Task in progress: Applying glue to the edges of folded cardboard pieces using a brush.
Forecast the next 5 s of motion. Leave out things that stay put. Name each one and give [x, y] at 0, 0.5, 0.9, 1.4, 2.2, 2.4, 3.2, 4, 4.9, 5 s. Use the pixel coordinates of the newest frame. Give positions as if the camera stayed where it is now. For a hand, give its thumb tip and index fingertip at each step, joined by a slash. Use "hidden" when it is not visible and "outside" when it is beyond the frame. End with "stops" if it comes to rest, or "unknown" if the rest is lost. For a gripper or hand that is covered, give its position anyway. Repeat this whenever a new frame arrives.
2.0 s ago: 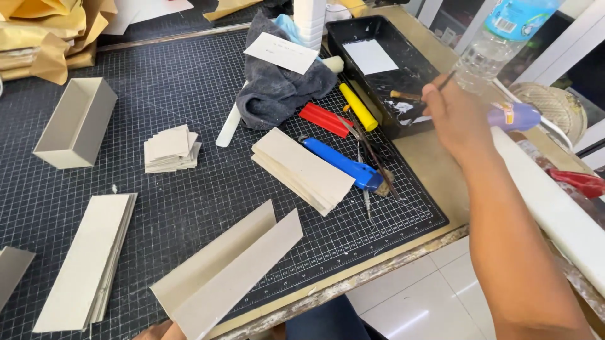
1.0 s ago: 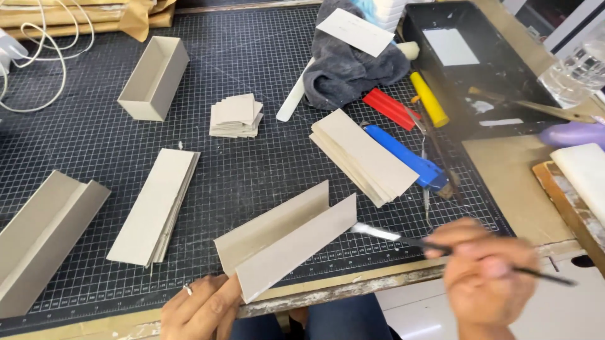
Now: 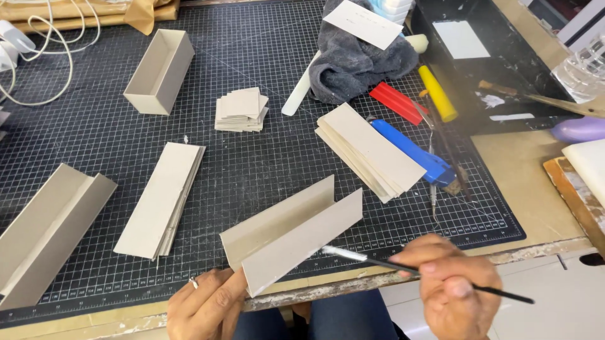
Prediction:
thin black glue brush: [425, 274] [442, 256] [450, 250] [453, 233] [448, 237] [444, 245] [440, 253] [440, 251] [407, 292] [410, 282]
left hand: [234, 276]/[250, 268] [231, 278]/[249, 267] [226, 276]/[248, 269] [227, 272]/[246, 268] [226, 270]/[245, 266] [222, 271]/[244, 267] [234, 275]/[245, 267] [243, 277]/[247, 267] stops
right hand: [456, 281]/[431, 271] [466, 259]/[443, 252] [473, 252]/[452, 246] [481, 226]/[462, 229] [469, 236]/[450, 236] [471, 245]/[450, 243] [464, 255]/[446, 248] [466, 256]/[447, 247] [440, 303]/[411, 286] [436, 294]/[409, 280]

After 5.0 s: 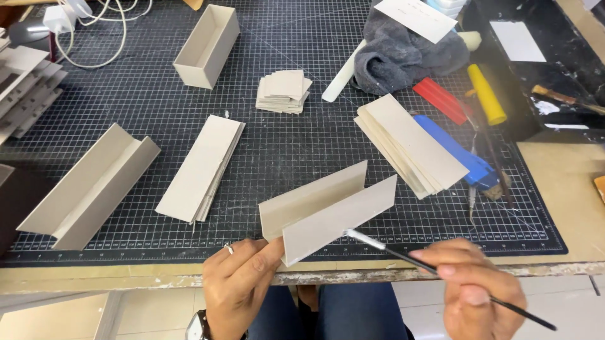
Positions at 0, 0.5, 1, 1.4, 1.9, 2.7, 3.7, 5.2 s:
folded U-shaped cardboard channel: [327, 212] [329, 211] [329, 211] [327, 213] [325, 213] [326, 229] [317, 222] [317, 222]
thin black glue brush: [446, 277] [435, 287] [419, 300] [441, 279] [471, 253] [542, 242] hidden hidden
left hand: [276, 251]/[285, 239] [278, 252]/[285, 239] [276, 251]/[285, 239] [275, 253]/[283, 239] [273, 251]/[283, 241] [274, 268]/[293, 248] [215, 223]/[222, 210] [297, 192]/[304, 177]
right hand: [474, 291]/[445, 275] [469, 304]/[439, 286] [452, 308]/[426, 299] [471, 292]/[442, 278] [498, 265]/[475, 253] [598, 260]/[572, 252] outside unknown

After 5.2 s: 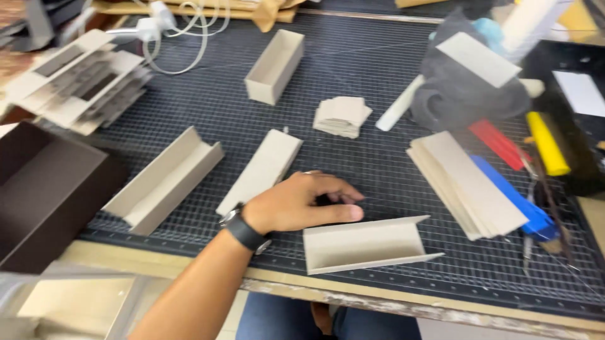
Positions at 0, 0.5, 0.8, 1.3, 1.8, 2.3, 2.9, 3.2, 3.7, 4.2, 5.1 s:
thin black glue brush: hidden hidden hidden [414, 288] [360, 274] [360, 275] [360, 280] [368, 283] [379, 285] [400, 277] [383, 275]
left hand: [357, 215]/[360, 200] [355, 218]/[357, 199] [356, 226]/[359, 202] [354, 226]/[358, 218] [354, 224]/[352, 225] stops

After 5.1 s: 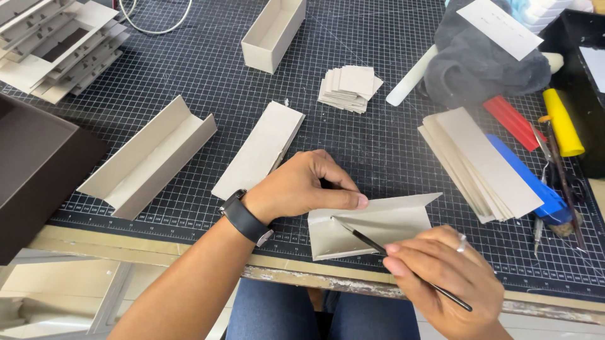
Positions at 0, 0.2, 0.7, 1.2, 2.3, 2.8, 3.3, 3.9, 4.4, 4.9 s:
thin black glue brush: [399, 261] [444, 260] [514, 259] outside outside outside outside outside [531, 278] [448, 262]
left hand: [366, 206]/[362, 211] [366, 206]/[363, 209] [366, 203]/[361, 206] [363, 209]/[364, 210] [354, 209]/[359, 210] [356, 210]/[359, 211] [359, 209]/[362, 211] [366, 209]/[367, 210] stops
right hand: [391, 259]/[397, 257] [433, 248]/[438, 253] [515, 249]/[497, 248] outside outside outside outside outside [552, 281]/[520, 272] [450, 267]/[436, 256]

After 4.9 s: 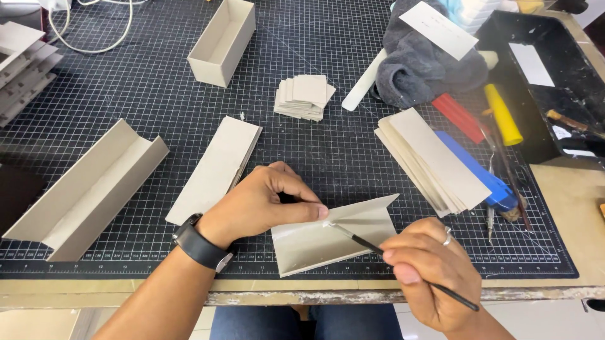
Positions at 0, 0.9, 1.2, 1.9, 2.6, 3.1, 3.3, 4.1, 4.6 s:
thin black glue brush: [399, 263] [400, 267] [380, 269] [397, 266] [420, 257] [414, 265] [458, 248] outside outside
right hand: [400, 268]/[388, 258] [401, 272]/[390, 261] [384, 270]/[376, 264] [391, 270]/[384, 262] [419, 259]/[410, 253] [413, 269]/[401, 259] [455, 248]/[445, 246] outside/[604, 129] outside

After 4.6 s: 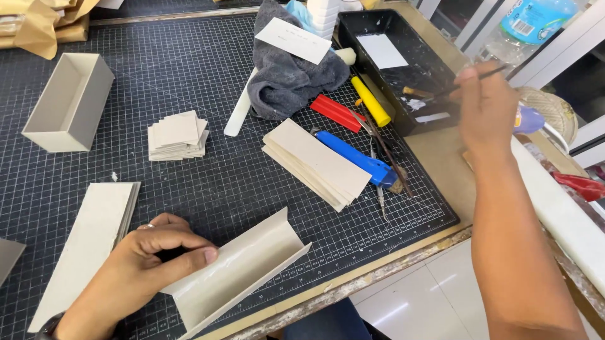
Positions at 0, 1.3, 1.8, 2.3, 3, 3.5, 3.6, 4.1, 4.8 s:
thin black glue brush: [458, 87] [326, 252] [328, 255] [338, 247] [349, 241] [351, 242] [346, 241] [323, 259] [329, 259]
right hand: [473, 70]/[464, 80] [328, 254]/[320, 250] [334, 256]/[326, 255] [338, 248]/[328, 244] [345, 240]/[338, 237] [350, 240]/[340, 238] [347, 242]/[339, 242] [329, 261]/[319, 260] [326, 260]/[317, 257]

